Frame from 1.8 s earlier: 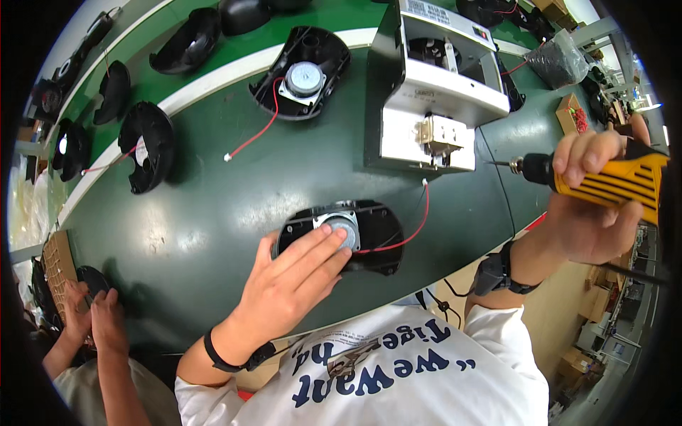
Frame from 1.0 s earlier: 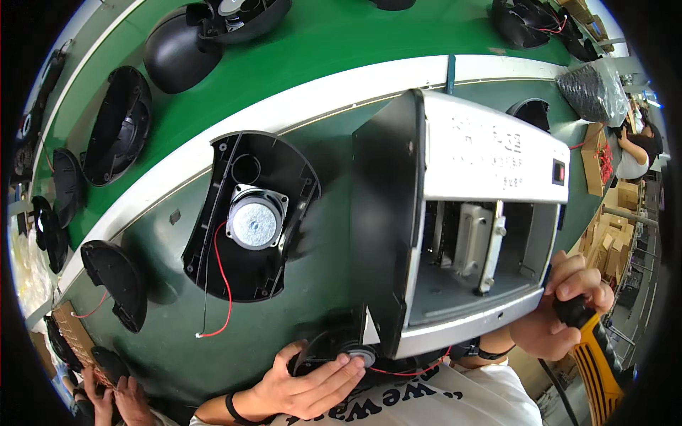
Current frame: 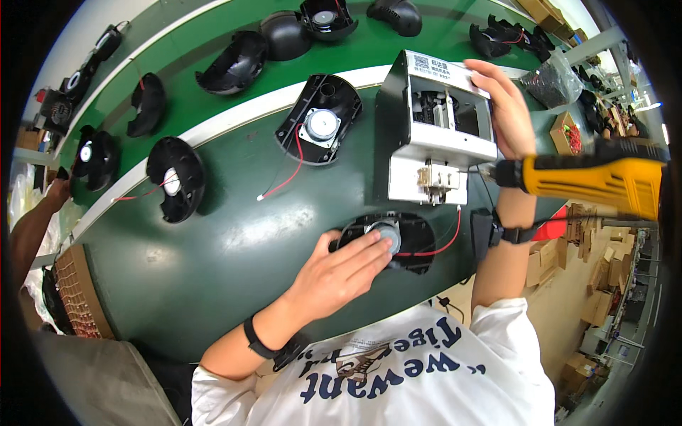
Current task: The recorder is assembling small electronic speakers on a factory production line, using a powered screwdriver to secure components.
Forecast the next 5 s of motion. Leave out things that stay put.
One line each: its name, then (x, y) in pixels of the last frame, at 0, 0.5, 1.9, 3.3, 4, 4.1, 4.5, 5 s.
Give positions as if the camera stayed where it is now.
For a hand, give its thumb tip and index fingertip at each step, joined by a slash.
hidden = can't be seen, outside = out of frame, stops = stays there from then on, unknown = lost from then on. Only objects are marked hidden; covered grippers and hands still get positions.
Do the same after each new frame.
silver and black screw feeder machine: (437, 128) (419, 128) (382, 117) (418, 145) (419, 120) (410, 118) (375, 117) (363, 136)
left hand: (369, 273)/(385, 255) (354, 293)/(336, 283) (430, 69)/(409, 59) (429, 78)/(427, 74) (487, 114)/(437, 25) (477, 114)/(432, 25) (417, 138)/(445, 36) (427, 179)/(466, 69)
right hand: (476, 77)/(464, 65) (459, 141)/(468, 63) (460, 87)/(462, 54) (481, 53)/(470, 46) (515, 97)/(490, 68) (506, 97)/(482, 71) (473, 109)/(449, 87) (453, 117)/(428, 101)

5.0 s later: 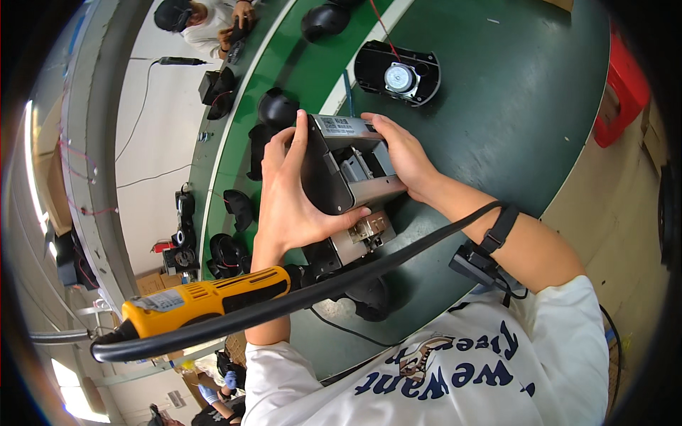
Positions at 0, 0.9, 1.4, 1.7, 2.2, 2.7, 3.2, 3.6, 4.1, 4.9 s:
silver and black screw feeder machine: (346, 181) (347, 175) (351, 173) (355, 168) (345, 166) (346, 167) (328, 184) (331, 178) (333, 174) (346, 174)
handful of small black screws: hidden hidden hidden hidden (396, 137) (410, 136) hidden hidden hidden hidden
left hand: (358, 210)/(301, 110) (365, 201)/(332, 87) (362, 198)/(351, 77) (362, 202)/(354, 75) (348, 203)/(298, 89) (340, 207)/(264, 120) (317, 225)/(262, 149) (321, 215)/(271, 136) (325, 209)/(271, 135) (338, 206)/(283, 141)
right hand: (376, 116)/(360, 116) (385, 116)/(358, 116) (390, 114)/(361, 118) (393, 113)/(366, 124) (409, 106)/(374, 111) (411, 103)/(395, 109) (406, 88)/(419, 104) (391, 95)/(424, 119) (400, 168)/(418, 175) (401, 129)/(439, 143)

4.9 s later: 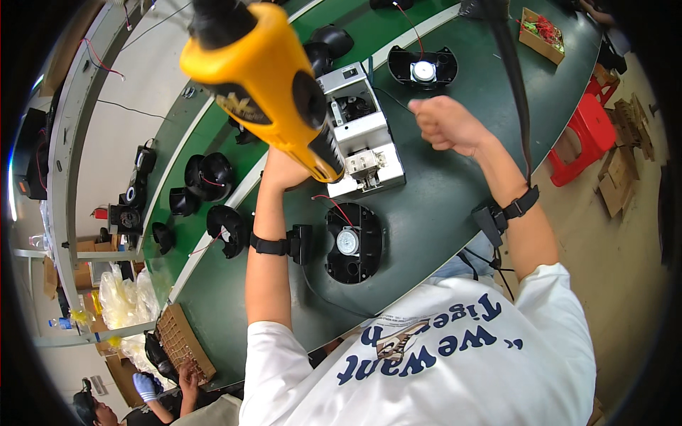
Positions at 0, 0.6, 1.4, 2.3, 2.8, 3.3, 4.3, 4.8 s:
silver and black screw feeder machine: (357, 130) (379, 147) (351, 119) (351, 118) (351, 118) (353, 125) (347, 123) (347, 123)
left hand: (341, 158)/(307, 86) (346, 151)/(310, 97) (351, 167)/(344, 134) (389, 207)/(396, 189) (386, 219)/(399, 202) (384, 219)/(395, 197) (399, 250)/(406, 234) (432, 271)/(456, 245)
right hand: (413, 106)/(441, 124) (454, 86)/(464, 106) (456, 114)/(460, 114) (375, 91)/(381, 72) (370, 95)/(392, 63) (388, 100)/(393, 57) (460, 116)/(457, 106) (434, 106)/(428, 83)

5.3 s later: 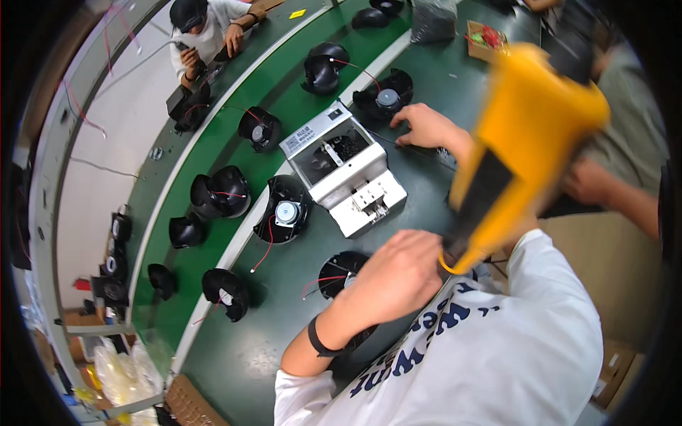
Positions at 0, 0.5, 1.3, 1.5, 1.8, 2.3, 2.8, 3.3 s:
yellow electric screwdriver: (517, 154) (517, 154) (460, 150) (511, 157) (512, 176) (473, 148) (405, 151) (328, 171)
left hand: (430, 275)/(442, 258) (369, 262)/(391, 234) (403, 261)/(412, 236) (410, 263)/(418, 239) (413, 271)/(422, 242) (402, 255)/(409, 233) (375, 260)/(381, 237) (310, 269)/(312, 233)
right hand: (398, 143)/(393, 127) (375, 151)/(366, 142) (407, 134)/(389, 116) (450, 79)/(416, 91) (480, 92)/(444, 128) (451, 100)/(445, 109) (373, 171)/(370, 165) (357, 162)/(352, 163)

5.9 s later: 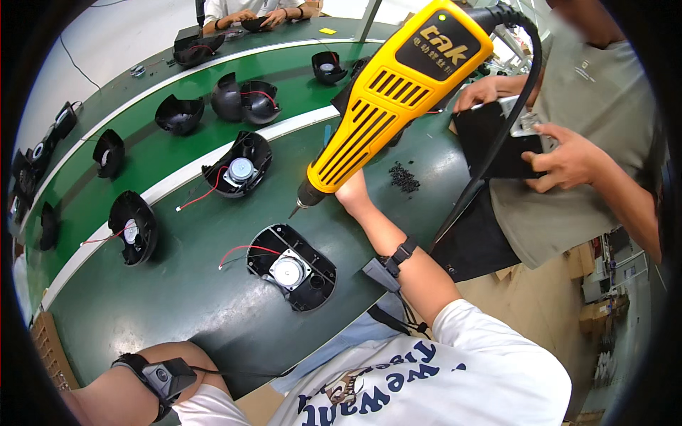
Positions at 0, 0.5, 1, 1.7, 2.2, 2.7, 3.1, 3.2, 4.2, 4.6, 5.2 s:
black speaker housing with driver and red wire: (227, 98) (227, 98) (227, 98) (227, 98) (227, 98) (287, 85) (256, 98) (263, 96) (229, 90) (194, 167) (202, 177)
right hand: (322, 158)/(321, 160) (318, 166)/(323, 156) (312, 174)/(324, 164) (307, 172)/(319, 161) (273, 117)/(283, 107) (287, 92)/(300, 82) (241, 93)/(266, 89) (250, 89)/(270, 89) (228, 125)/(240, 91) (216, 216)/(204, 171) (227, 171)/(212, 151)

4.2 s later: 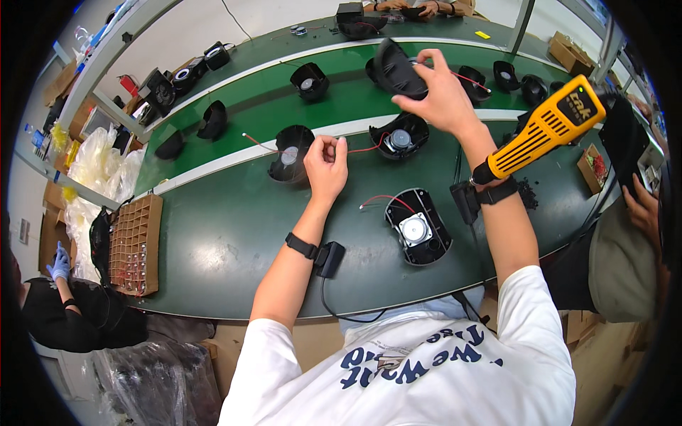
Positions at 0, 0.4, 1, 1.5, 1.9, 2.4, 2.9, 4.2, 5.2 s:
black speaker housing with driver and red wire: (400, 136) hidden hidden hidden hidden hidden hidden hidden (372, 135)
black speaker housing with driver and red wire: (400, 71) (360, 124) (367, 133) (362, 136) (359, 139) (361, 143) (357, 139) (359, 139) (426, 135)
left hand: (344, 140)/(338, 150) (365, 131)/(351, 110) (391, 154)/(350, 94) (390, 153)/(343, 99) (385, 149)/(341, 100) (390, 152)/(343, 107) (395, 151)/(341, 108) (395, 151)/(340, 106) (380, 159)/(366, 119)
right hand: (400, 101)/(413, 76) (376, 166)/(378, 130) (396, 136)/(389, 117) (394, 132)/(394, 115) (384, 132)/(398, 118) (384, 132)/(403, 121) (367, 133)/(388, 125) (374, 124)/(387, 125) (418, 151)/(430, 129)

